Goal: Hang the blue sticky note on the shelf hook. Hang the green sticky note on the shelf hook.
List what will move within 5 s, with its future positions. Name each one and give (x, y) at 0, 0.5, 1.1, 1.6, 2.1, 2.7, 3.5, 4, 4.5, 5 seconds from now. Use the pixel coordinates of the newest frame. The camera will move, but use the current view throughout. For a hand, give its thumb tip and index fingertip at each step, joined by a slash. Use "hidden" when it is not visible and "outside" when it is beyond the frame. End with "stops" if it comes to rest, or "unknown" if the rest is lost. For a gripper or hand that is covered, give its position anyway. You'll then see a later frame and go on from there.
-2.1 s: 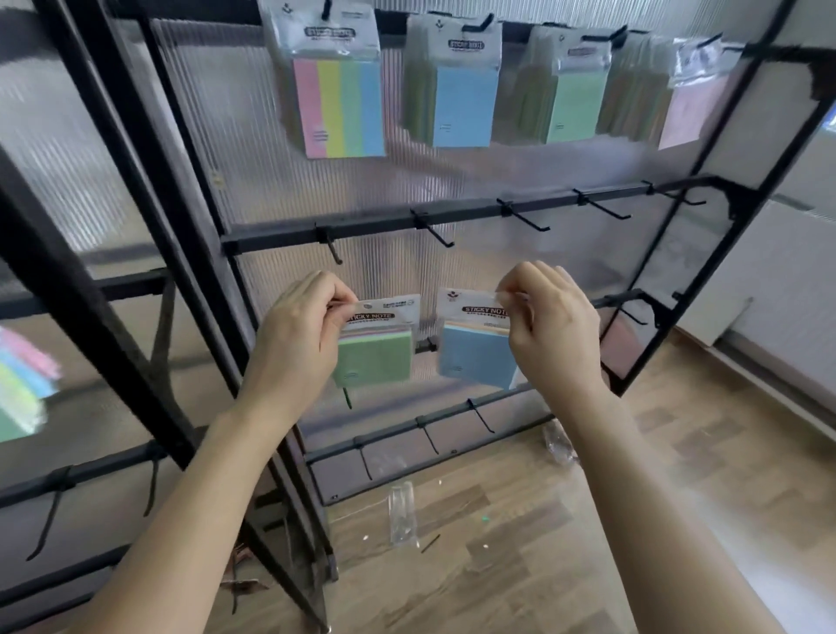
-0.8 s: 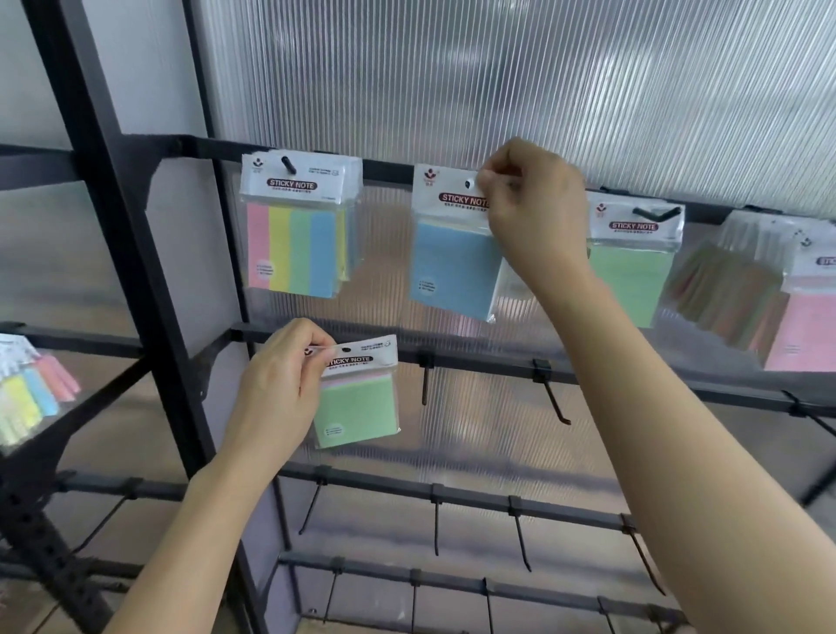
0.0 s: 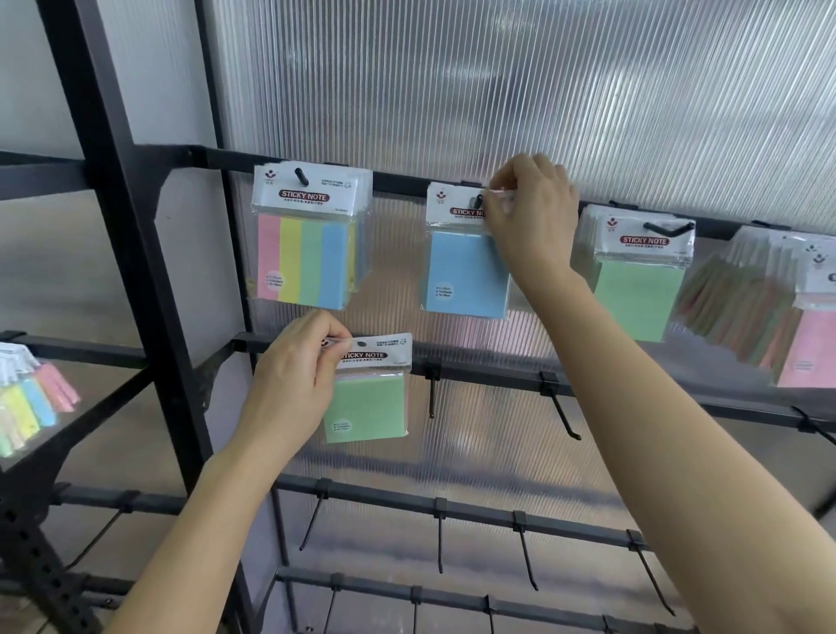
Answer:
green sticky note pack: (367, 390) (392, 412) (510, 396) (607, 305) (613, 272) (593, 272) (603, 278) (603, 278) hidden hidden
left hand: (338, 340)/(342, 349) (375, 361)/(373, 370) (520, 342)/(517, 352) (658, 239)/(645, 246) (671, 203)/(659, 211) (630, 216)/(623, 216) (541, 446)/(527, 388) outside/(356, 573) outside outside
right hand: (492, 187)/(499, 180) (534, 320)/(539, 265) (645, 412)/(653, 353) (691, 415)/(693, 359) (690, 415)/(688, 358) (679, 416)/(678, 360) (599, 482)/(597, 417) (464, 611)/(444, 533) outside outside

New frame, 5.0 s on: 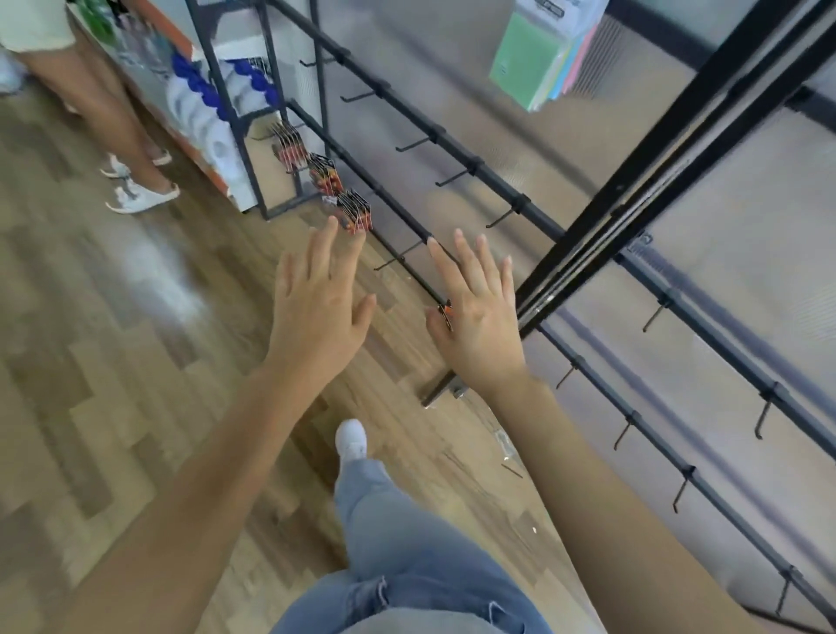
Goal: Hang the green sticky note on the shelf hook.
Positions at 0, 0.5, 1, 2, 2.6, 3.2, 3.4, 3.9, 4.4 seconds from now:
left hand: (371, 292)/(355, 227) (312, 114)/(302, 54) (251, 13)/outside outside outside outside outside outside outside
right hand: (437, 307)/(438, 241) (347, 141)/(348, 73) (282, 35)/outside outside outside outside outside outside outside

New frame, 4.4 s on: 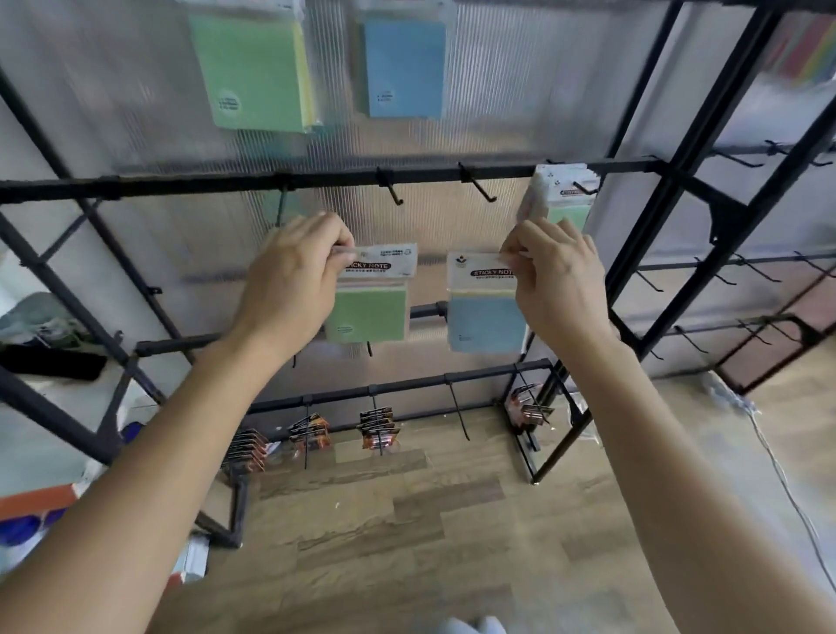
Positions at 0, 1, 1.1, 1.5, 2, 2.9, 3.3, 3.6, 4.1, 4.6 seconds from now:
blue sticky note pack: (486, 305) (784, 370) (791, 372) (817, 314) (825, 264) outside outside outside outside outside
green sticky note pack: (370, 295) (703, 364) (716, 362) (748, 307) (772, 263) (824, 192) outside outside (827, 130) (818, 135)
left hand: (345, 249)/(344, 255) (720, 332)/(701, 338) (735, 326)/(718, 332) (756, 279)/(760, 283) (790, 232)/(785, 236) outside outside outside outside outside
right hand: (519, 251)/(513, 256) outside/(834, 347) outside outside outside outside outside outside outside outside

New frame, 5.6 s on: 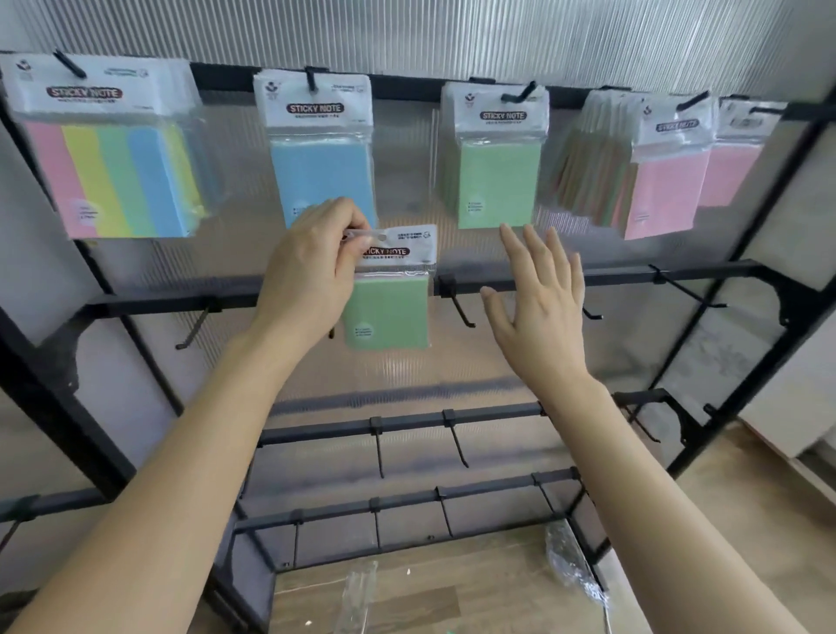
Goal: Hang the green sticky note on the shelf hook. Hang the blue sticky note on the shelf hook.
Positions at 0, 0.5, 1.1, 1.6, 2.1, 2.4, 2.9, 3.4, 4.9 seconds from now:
green sticky note pack: (389, 290) (471, 206) (491, 162) (479, 160) (475, 161) (475, 161) (475, 161) hidden hidden
left hand: (361, 231)/(358, 236) (477, 133)/(471, 142) (505, 74)/(497, 85) (491, 92)/(483, 83) (473, 227)/(455, 175) (438, 360)/(414, 310) (300, 529)/(257, 477) outside unknown
right hand: (492, 283)/(508, 227) (547, 285)/(551, 226) (567, 287)/(566, 230) (564, 290)/(563, 232) (550, 323)/(543, 265) (506, 374)/(494, 321) (354, 495)/(320, 436) outside outside

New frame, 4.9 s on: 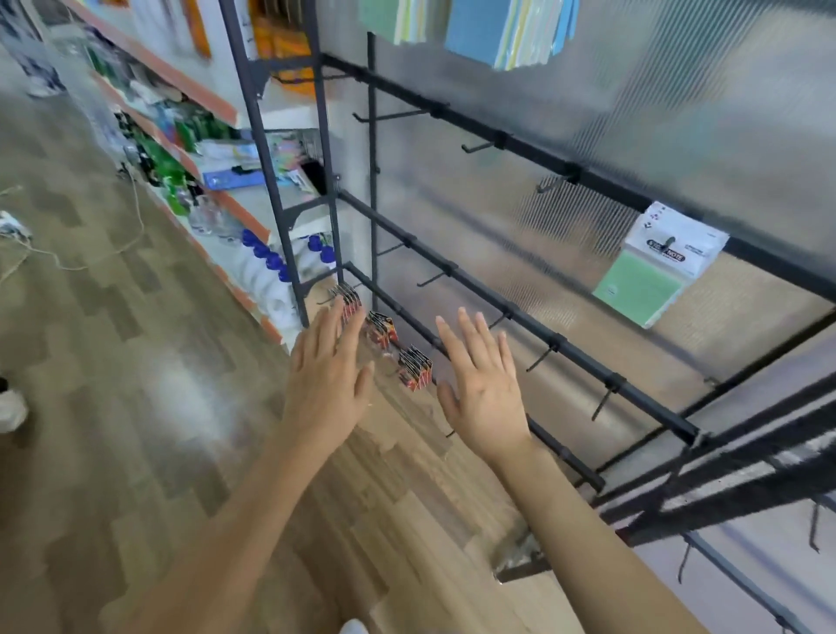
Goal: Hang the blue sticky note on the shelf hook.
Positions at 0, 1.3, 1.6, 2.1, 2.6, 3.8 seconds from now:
blue sticky note pack: (479, 24) (479, 24) (479, 24) outside outside (433, 182)
green sticky note pack: (379, 16) (379, 16) (379, 16) outside outside (382, 147)
left hand: (369, 359)/(360, 303) outside outside outside outside (372, 92)/(370, 96)
right hand: (447, 377)/(443, 319) (470, 49)/outside outside outside outside (457, 138)/(452, 145)

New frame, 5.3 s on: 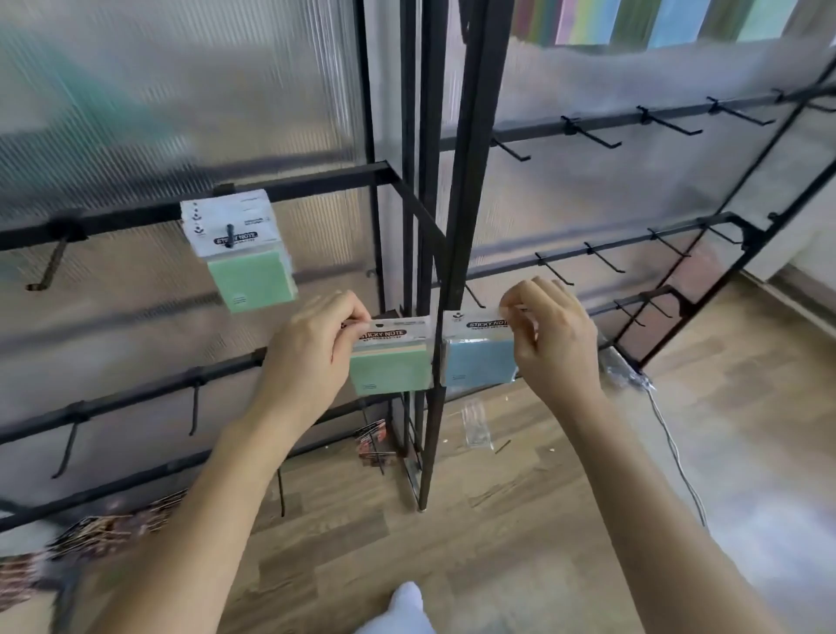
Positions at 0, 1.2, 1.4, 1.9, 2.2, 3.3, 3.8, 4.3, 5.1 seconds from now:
blue sticky note pack: (479, 350) (687, 226) (708, 209) (694, 145) (687, 95) outside stops
green sticky note pack: (391, 357) (632, 231) (659, 203) (648, 148) (624, 131) (647, 123) (653, 124) (713, 115) outside
left hand: (359, 323)/(358, 331) (614, 194)/(615, 204) (640, 171)/(638, 180) (631, 115)/(624, 126) (600, 102)/(599, 112) (612, 100)/(618, 108) (625, 97)/(625, 109) (692, 83)/(694, 93) outside
right hand: (520, 308)/(509, 312) (727, 187)/(720, 196) (741, 173)/(740, 179) (729, 107)/(724, 115) (715, 50)/(713, 57) outside outside (786, 29)/outside (817, 41)/outside

